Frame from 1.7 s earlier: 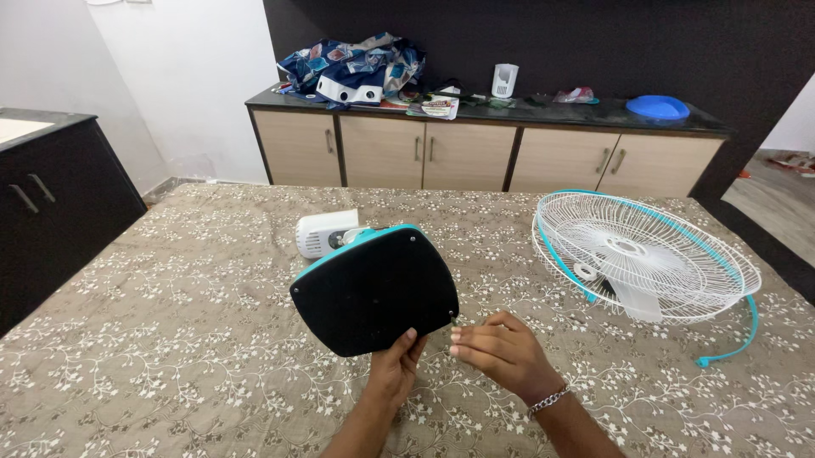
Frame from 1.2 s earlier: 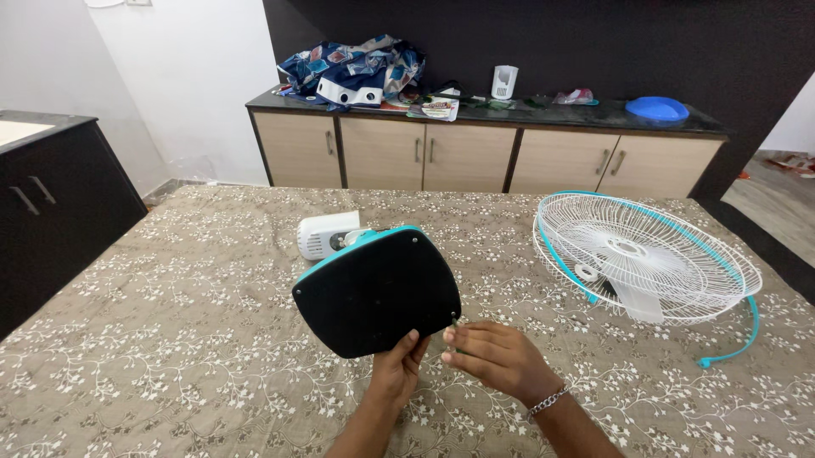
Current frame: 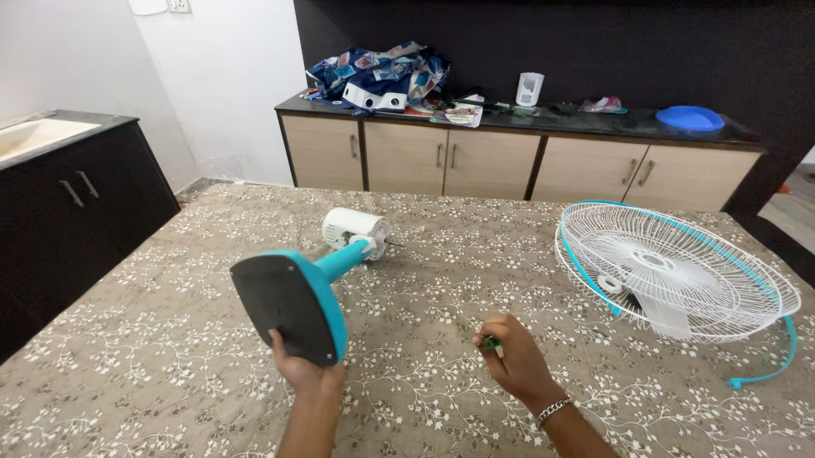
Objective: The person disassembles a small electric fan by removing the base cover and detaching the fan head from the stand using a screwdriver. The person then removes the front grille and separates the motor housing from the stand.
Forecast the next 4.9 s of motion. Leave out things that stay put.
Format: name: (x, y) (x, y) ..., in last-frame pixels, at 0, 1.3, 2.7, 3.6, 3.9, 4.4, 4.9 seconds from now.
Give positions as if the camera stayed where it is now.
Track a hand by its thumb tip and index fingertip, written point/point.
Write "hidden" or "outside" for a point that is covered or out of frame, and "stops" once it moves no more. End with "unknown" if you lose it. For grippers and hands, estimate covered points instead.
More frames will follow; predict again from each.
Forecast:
teal fan stand with white motor: (321, 274) (273, 295) (324, 317) (321, 317) (320, 316) (311, 312) (294, 314)
green screwdriver: (490, 342) (481, 341) (543, 358) stops
white wire fan grille: (653, 261) (653, 261) (653, 261) (651, 259) (645, 248) (565, 204) (470, 247)
left hand: (269, 333)/(287, 305) (292, 287)/(282, 282) (330, 320)/(339, 314) (380, 389)/(365, 364) (386, 344)/(395, 309) (392, 323)/(391, 294) (382, 299)/(374, 278)
right hand: (476, 346)/(484, 335) (476, 347)/(473, 328) (524, 349)/(533, 334) (650, 303)/(660, 296) (643, 304)/(655, 300) (606, 332)/(615, 325) (542, 399)/(542, 391)

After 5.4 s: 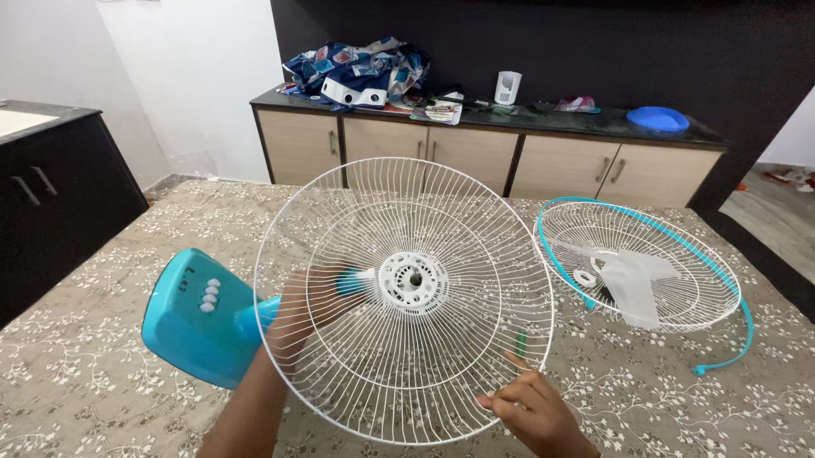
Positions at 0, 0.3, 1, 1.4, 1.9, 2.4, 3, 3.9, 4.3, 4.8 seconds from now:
white wire fan grille: (410, 280) (407, 282) (406, 286) (410, 287) (414, 284) (412, 289) (502, 201) (619, 258) stops
left hand: (367, 296)/(356, 273) (358, 307)/(345, 273) (330, 315)/(311, 294) (332, 314)/(313, 293) (332, 314)/(312, 291) (332, 316)/(319, 290) (327, 318)/(314, 287) (333, 320)/(316, 290) (336, 317)/(316, 287) (327, 319)/(313, 281)
right hand: (488, 406)/(489, 402) (491, 399)/(490, 394) (503, 402)/(501, 385) (496, 400)/(507, 397) (485, 403)/(503, 397) (501, 405)/(511, 401) (583, 351)/(610, 351) (609, 308)/(634, 295) (473, 345)/(510, 281) (396, 317)/(428, 268)

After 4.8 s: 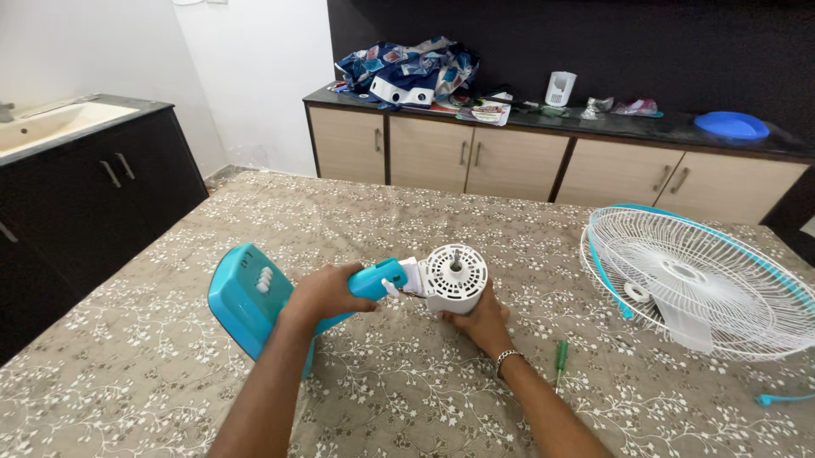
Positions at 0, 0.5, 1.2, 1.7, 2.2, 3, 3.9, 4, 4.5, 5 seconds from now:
left hand: (374, 310)/(363, 273) (373, 305)/(369, 272) (340, 293)/(368, 299) (351, 295)/(372, 287) (350, 301)/(371, 292) (348, 304)/(370, 290) (330, 308)/(375, 285) (330, 310)/(377, 285) (337, 300)/(375, 283) (352, 299)/(376, 283)
right hand: (440, 315)/(475, 269) (443, 313)/(483, 278) (441, 319)/(488, 272) (443, 319)/(487, 273) (443, 319)/(488, 275) (444, 329)/(484, 283) (458, 320)/(473, 286) (458, 319)/(482, 280) (446, 326)/(487, 277) (491, 319)/(519, 298)

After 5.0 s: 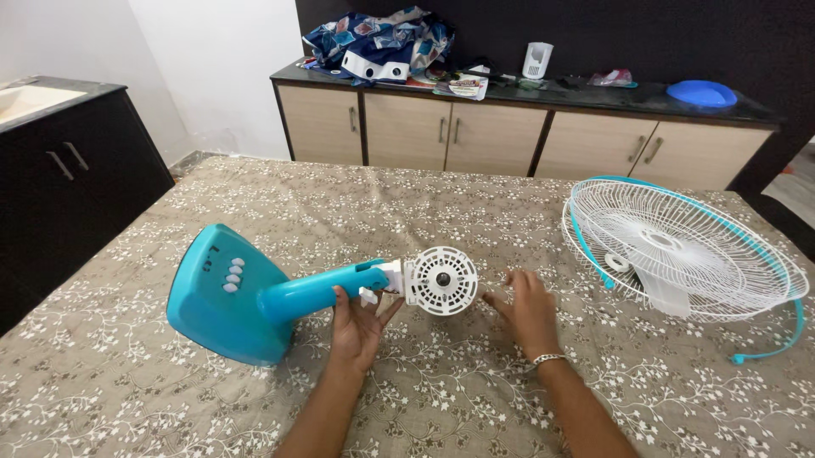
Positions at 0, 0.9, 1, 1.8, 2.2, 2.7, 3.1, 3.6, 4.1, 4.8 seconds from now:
green screwdriver: (535, 346) (506, 355) (504, 353) (399, 312) (396, 304) (397, 302) (400, 299) (407, 316) (403, 307) (395, 320)
left hand: (335, 290)/(360, 272) (339, 277)/(358, 263) (338, 278)/(358, 263) (339, 279)/(359, 265) (341, 279)/(376, 270) (342, 281)/(377, 270) (347, 287)/(354, 272) (348, 284)/(368, 269) (349, 288)/(368, 275) (348, 289)/(373, 283)
right hand: (480, 302)/(507, 280) (508, 360)/(511, 357) (501, 361)/(507, 362) (403, 300)/(394, 314) (403, 295)/(393, 309) (402, 294)/(390, 304) (398, 304)/(395, 305) (406, 302)/(394, 308) (403, 293)/(388, 312) (384, 303)/(381, 305)

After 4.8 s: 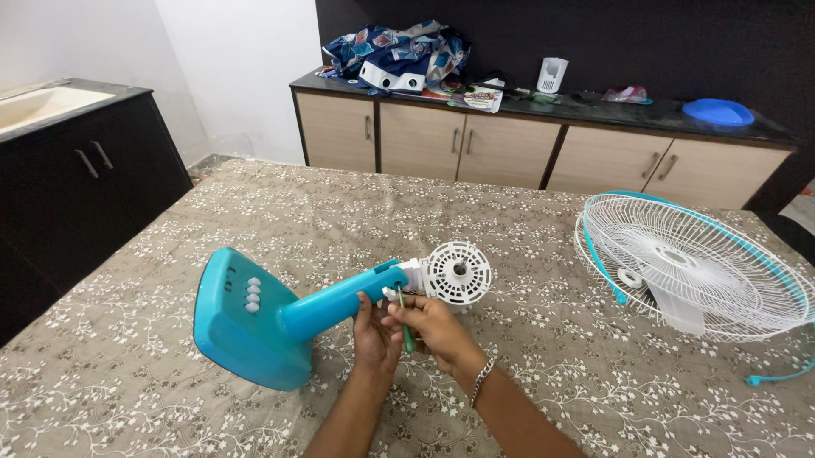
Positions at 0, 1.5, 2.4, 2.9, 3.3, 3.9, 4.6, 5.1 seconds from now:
green screwdriver: (406, 327) (413, 315) (414, 325) (414, 325) (408, 314) (411, 309) (417, 317) (427, 320)
left hand: (358, 294)/(383, 289) (356, 295)/(368, 279) (359, 294)/(373, 281) (358, 297)/(372, 285) (356, 300)/(379, 286) (356, 296)/(377, 280) (372, 304)/(383, 290) (359, 299)/(373, 284)
right hand: (394, 309)/(390, 312) (405, 315)/(415, 305) (415, 312)/(393, 318) (416, 310)/(392, 313) (399, 316)/(395, 321) (410, 307)/(400, 316) (410, 319)/(415, 319) (415, 316)/(411, 320)

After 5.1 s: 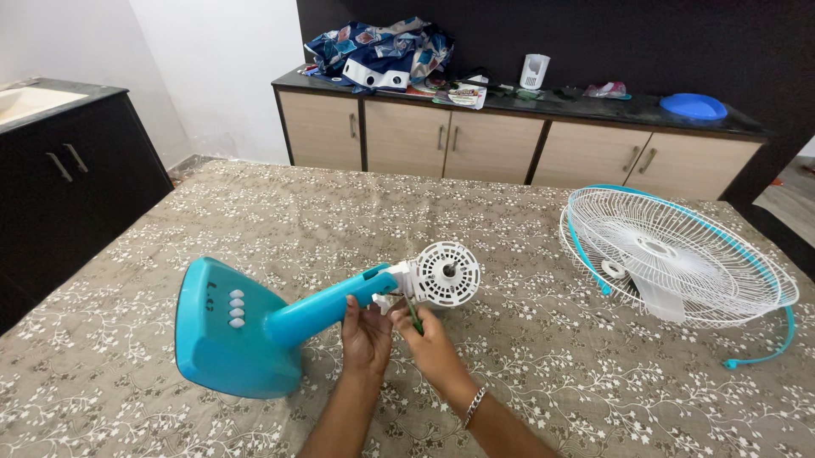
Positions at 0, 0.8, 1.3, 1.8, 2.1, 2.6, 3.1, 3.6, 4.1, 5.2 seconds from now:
teal fan stand with white motor: (312, 313) (318, 315) (316, 314) (312, 309) (313, 308) (310, 296) stops
green screwdriver: (415, 316) (411, 309) (399, 345) (413, 330) (489, 290) hidden hidden hidden hidden hidden
left hand: (347, 297)/(361, 281) (355, 300)/(375, 286) (352, 298)/(376, 301) (350, 296)/(355, 280) (343, 291)/(353, 275) (336, 288)/(359, 278) (376, 305)/(369, 324) (373, 300)/(380, 318) (384, 310)/(362, 313) (359, 302)/(352, 301)
right hand: (403, 312)/(399, 316) (380, 297)/(379, 305) (395, 293)/(374, 317) (392, 320)/(406, 321) (445, 307)/(486, 275) (434, 318)/(467, 277) (433, 322)/(469, 277) stops

